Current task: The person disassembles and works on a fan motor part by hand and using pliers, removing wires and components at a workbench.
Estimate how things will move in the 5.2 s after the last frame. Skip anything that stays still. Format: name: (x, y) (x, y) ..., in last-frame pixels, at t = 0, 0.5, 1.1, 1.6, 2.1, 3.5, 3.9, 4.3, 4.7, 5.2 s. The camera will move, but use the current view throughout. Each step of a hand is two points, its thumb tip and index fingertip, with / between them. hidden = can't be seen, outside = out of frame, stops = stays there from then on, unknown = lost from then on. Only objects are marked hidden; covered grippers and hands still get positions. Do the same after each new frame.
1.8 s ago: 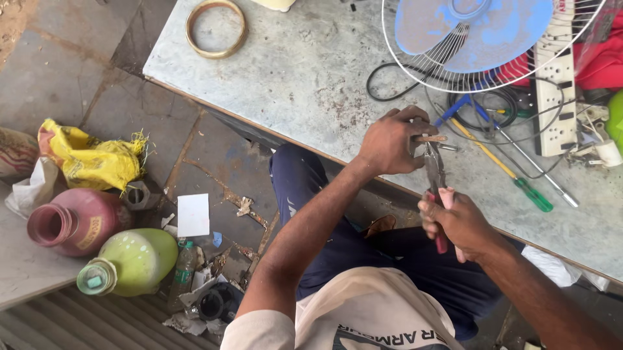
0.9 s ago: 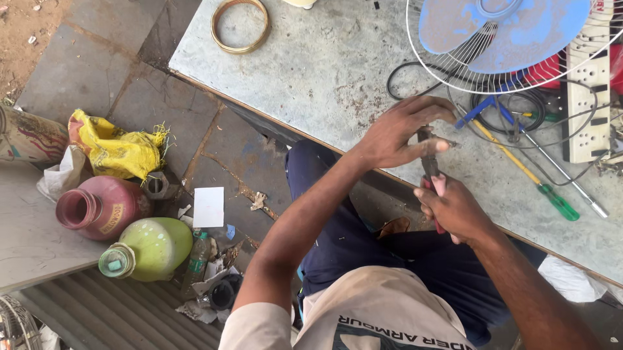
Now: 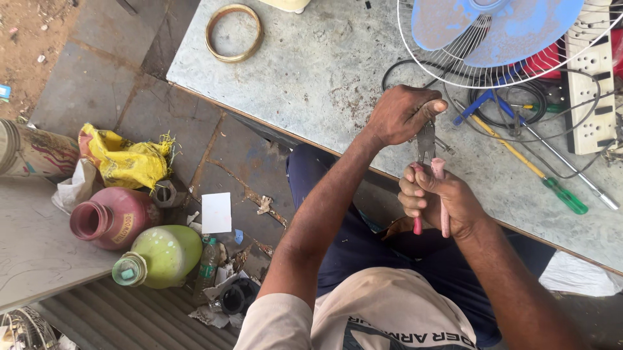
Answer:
pliers with red and pink handles: (427, 167) (460, 153) (465, 121) (463, 122) (460, 147) (480, 146) stops
metal fan motor rotor with bracket: (426, 122) (398, 86) (374, 93) (355, 104) (357, 102) (378, 107) (383, 103) (398, 114) (395, 119) (401, 105)
left hand: (441, 103)/(430, 111) (397, 53)/(397, 75) (394, 119)/(370, 74) (373, 118)/(345, 87) (370, 126)/(351, 92) (392, 133)/(373, 88) (399, 124)/(383, 86) (411, 130)/(394, 83) (406, 133)/(389, 82) (387, 106)/(357, 81)
right hand: (417, 173)/(413, 181) (443, 166)/(439, 165) (470, 147)/(484, 112) (464, 141)/(475, 105) (455, 171)/(479, 135) (519, 146)/(529, 141) (403, 148)/(426, 114) (402, 139)/(415, 116) (390, 146)/(409, 125) (409, 120)/(411, 135)

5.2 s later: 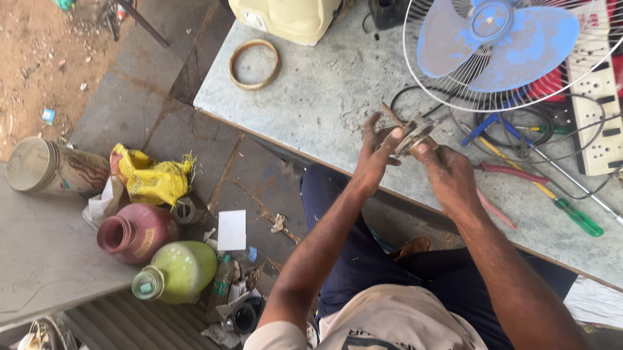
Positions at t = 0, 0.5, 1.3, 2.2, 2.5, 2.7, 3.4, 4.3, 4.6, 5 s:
pliers with red and pink handles: (488, 178) (488, 178) (478, 179) (477, 160) (509, 139) (462, 154) (470, 172) (444, 143) (480, 135) (438, 149)
metal fan motor rotor with bracket: (413, 136) (412, 138) (406, 115) (416, 115) (415, 117) (417, 119) (395, 100) (393, 103) (393, 101) (393, 108)
left hand: (399, 137)/(371, 114) (416, 154)/(412, 118) (414, 100)/(404, 98) (423, 99)/(416, 90) (418, 95)/(410, 90) (424, 100)/(417, 91) (401, 81)/(405, 88) (399, 82)/(397, 81) (398, 85)/(398, 82) (397, 94)/(401, 92)
right hand: (421, 149)/(423, 163) (449, 154)/(427, 158) (472, 206)/(492, 166) (482, 166)/(495, 142) (493, 155)/(521, 129) (472, 179)/(482, 145) (459, 203)/(468, 172) (462, 161)/(473, 118) (470, 147)/(488, 116) (460, 159)/(472, 129)

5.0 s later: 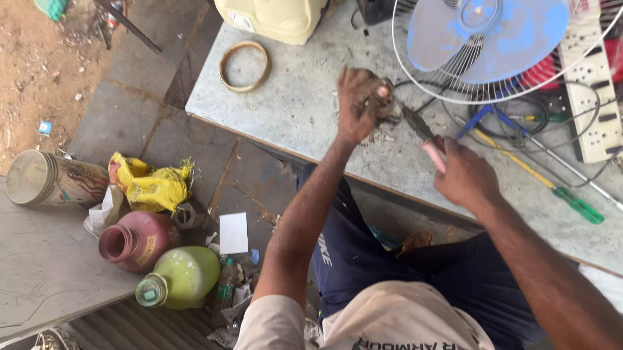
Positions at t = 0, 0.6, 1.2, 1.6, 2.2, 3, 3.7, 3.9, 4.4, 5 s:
pliers with red and pink handles: (430, 143) (488, 101) (461, 159) (468, 149) (454, 119) (438, 124) (418, 128) (442, 123) (441, 145) (476, 88)
metal fan motor rotor with bracket: (383, 103) (386, 105) (385, 101) (393, 114) (385, 113) (385, 110) (375, 110) (381, 104) (380, 102) (374, 100)
left hand: (386, 89)/(390, 87) (385, 91)/(389, 88) (391, 87)/(380, 89) (404, 100)/(392, 96) (393, 98)/(385, 101) (383, 88)/(379, 90) (371, 82)/(367, 89) (384, 76)/(381, 76) (385, 75)/(389, 79) (374, 75)/(370, 81)
right hand: (454, 152)/(464, 121) (476, 143)/(493, 114) (466, 188)/(479, 159) (471, 196)/(490, 154) (462, 159)/(487, 121) (443, 165)/(466, 138) (420, 162)/(441, 138) (437, 161)/(460, 139) (434, 176)/(447, 154) (448, 126)/(469, 108)

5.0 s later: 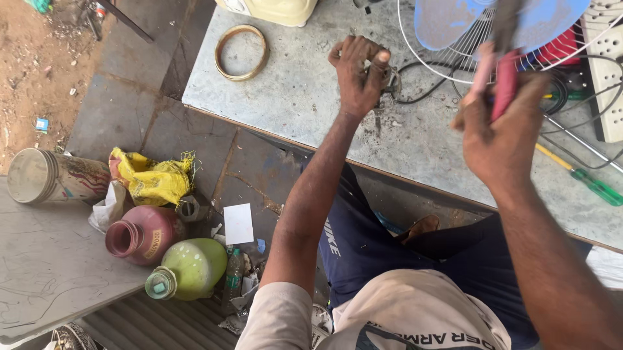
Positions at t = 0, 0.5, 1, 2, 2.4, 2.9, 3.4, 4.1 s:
pliers with red and pink handles: (499, 63) (475, 95) (454, 106) (518, 71) (501, 79) (532, 74) (506, 92) (430, 137)
metal fan motor rotor with bracket: (386, 81) (383, 78) (379, 76) (382, 74) (381, 82) (387, 88) (386, 91) (396, 104)
left hand: (386, 54)/(380, 61) (382, 46)/(378, 57) (373, 36)/(380, 41) (375, 44)/(383, 46) (371, 47)/(376, 57) (380, 58)/(385, 67) (386, 69)/(386, 70) (402, 77)/(398, 76)
right hand: (467, 106)/(491, 86) (446, 115)/(466, 97) (451, 128)/(447, 125) (482, 94)/(502, 78) (489, 98)/(508, 92) (516, 89)/(539, 73) (482, 139)/(490, 123) (451, 156)/(469, 129)

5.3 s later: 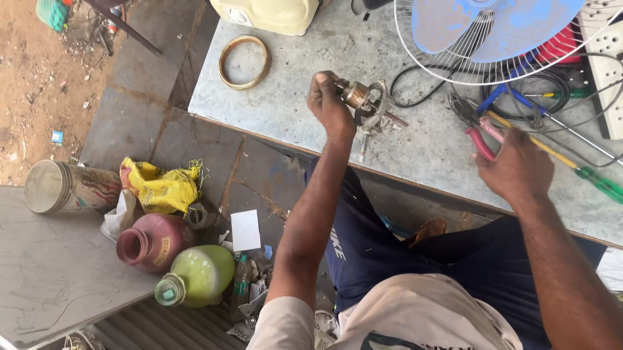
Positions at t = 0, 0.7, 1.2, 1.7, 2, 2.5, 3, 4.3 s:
pliers with red and pink handles: (479, 127) (486, 128) (494, 134) stops
metal fan motor rotor with bracket: (364, 101) (374, 149) (377, 160) (388, 163) (413, 149) (412, 152) (410, 161) (431, 141)
left hand: (321, 76)/(336, 82) (336, 115)/(352, 118) (345, 120)/(361, 126) (330, 136)/(354, 138) (375, 152)/(378, 118) (405, 155)/(380, 117) (436, 198)/(368, 118) (455, 150)/(432, 109)
right hand: (477, 160)/(509, 140) (489, 157)/(514, 126) (441, 182)/(461, 148) (429, 197)/(436, 189) (461, 162)/(469, 161) (459, 166)/(468, 163) (464, 164)/(465, 159) (461, 132)/(468, 125)

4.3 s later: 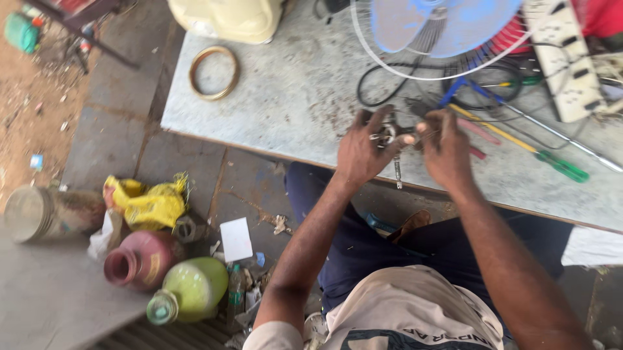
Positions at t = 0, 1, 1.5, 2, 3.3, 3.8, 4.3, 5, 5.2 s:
pliers with red and pink handles: (467, 134) (467, 134) (467, 134) (467, 134) (467, 134) (463, 127) (455, 124) (466, 132) (466, 132)
metal fan motor rotor with bracket: (391, 136) (408, 114) (402, 110) (409, 114) (402, 127) (402, 128) (393, 124) (412, 127) (413, 125)
left hand: (412, 143)/(389, 106) (424, 124)/(393, 92) (409, 123)/(386, 89) (402, 127)/(393, 94) (401, 152)/(381, 142) (381, 141)/(374, 149) (378, 134)/(375, 144) (389, 140)/(375, 131) (392, 136)/(385, 103)
right hand: (417, 125)/(425, 119) (426, 144)/(432, 142) (419, 144)/(420, 144) (426, 147)/(424, 144) (376, 183)/(378, 179) (478, 150)/(501, 114) (469, 148)/(484, 115) (412, 145)/(418, 138) (412, 141)/(416, 132)

